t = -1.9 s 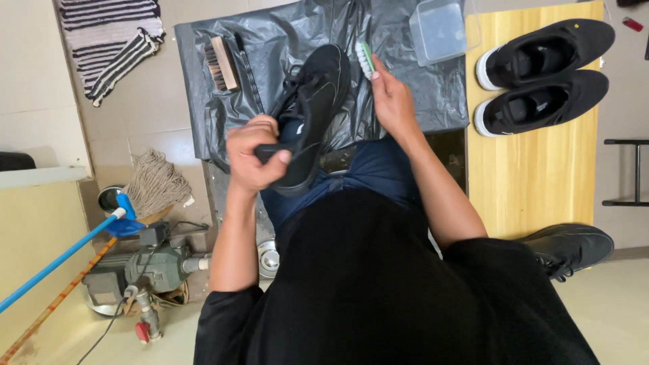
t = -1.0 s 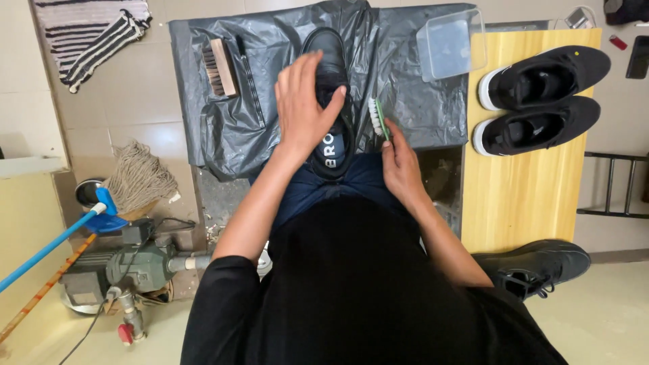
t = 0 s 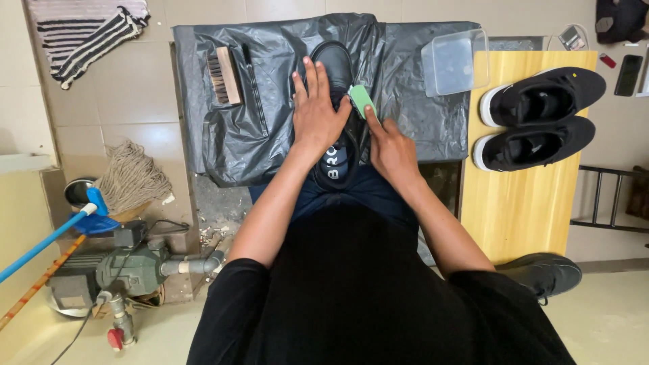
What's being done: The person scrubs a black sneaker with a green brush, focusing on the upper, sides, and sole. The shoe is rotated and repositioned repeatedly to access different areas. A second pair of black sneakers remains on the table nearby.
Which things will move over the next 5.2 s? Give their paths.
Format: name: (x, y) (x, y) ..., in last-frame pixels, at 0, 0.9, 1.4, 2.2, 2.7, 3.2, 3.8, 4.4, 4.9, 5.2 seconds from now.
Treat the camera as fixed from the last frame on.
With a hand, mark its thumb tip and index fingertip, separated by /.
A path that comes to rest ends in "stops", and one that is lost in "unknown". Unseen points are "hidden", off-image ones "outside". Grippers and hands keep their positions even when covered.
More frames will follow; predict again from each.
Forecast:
green scrub brush: (362, 102) (348, 58) (361, 98) (358, 83) (356, 86) (337, 54) (332, 43) (357, 75) (357, 74) (316, 78)
left hand: (346, 96)/(321, 62) (345, 95)/(318, 61) (347, 94)/(319, 60) (345, 95)/(336, 65) (345, 94)/(334, 69) (343, 93)/(327, 77) (344, 95)/(333, 68) (345, 106)/(336, 89) stops
right hand: (372, 131)/(367, 102) (369, 90)/(352, 62) (374, 126)/(366, 98) (370, 115)/(360, 86) (373, 116)/(359, 88) (356, 87)/(341, 59) (354, 72)/(336, 47) (391, 92)/(361, 78) (388, 77)/(360, 72) (354, 82)/(323, 78)

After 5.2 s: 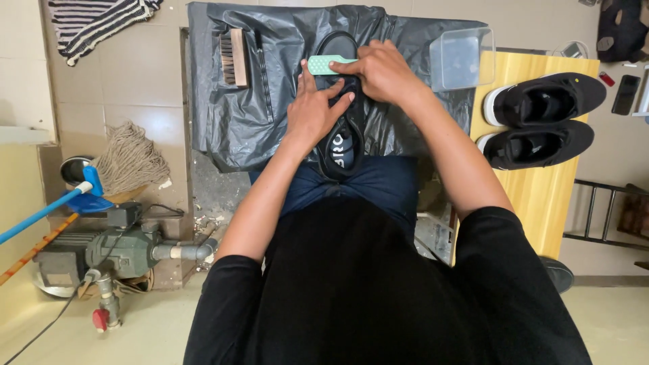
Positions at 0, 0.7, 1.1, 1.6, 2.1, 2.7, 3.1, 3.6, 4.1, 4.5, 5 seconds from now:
green scrub brush: (328, 65) (334, 61) (333, 56) (363, 62) (364, 61) (362, 46) (367, 83) (364, 80) (359, 35) (364, 75) (364, 99)
left hand: (352, 95)/(342, 79) (352, 96)/(343, 80) (351, 96)/(342, 81) (351, 97)/(344, 83) (350, 96)/(341, 79) (350, 88)/(341, 80) (342, 63)/(324, 36) (350, 73)/(318, 35) (344, 74)/(324, 40) (341, 73)/(330, 52) (343, 71)/(328, 43)
right hand: (364, 72)/(335, 65) (368, 69)/(339, 62) (366, 62)/(339, 56) (383, 84)/(367, 66) (373, 93)/(366, 65) (369, 81)/(364, 49) (368, 111)/(370, 84) (367, 110)/(367, 81) (363, 69)/(363, 38) (365, 105)/(365, 75) (365, 131)/(365, 101)

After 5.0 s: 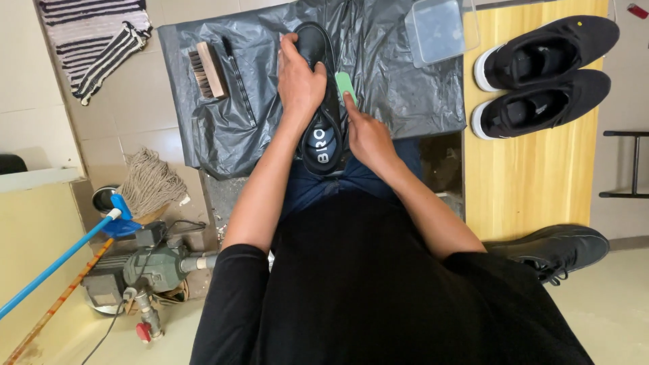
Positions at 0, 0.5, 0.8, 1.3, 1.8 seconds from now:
green scrub brush: (345, 89) (353, 74) (342, 32) (344, 97) (336, 41)
left hand: (317, 64)/(296, 40) (326, 58)/(291, 27) (327, 58)/(293, 27) (327, 59)/(294, 29) (319, 48)/(293, 25)
right hand: (351, 122)/(346, 91) (359, 93)/(355, 77) (346, 52)/(348, 23) (346, 118)/(344, 91) (340, 67)/(342, 37)

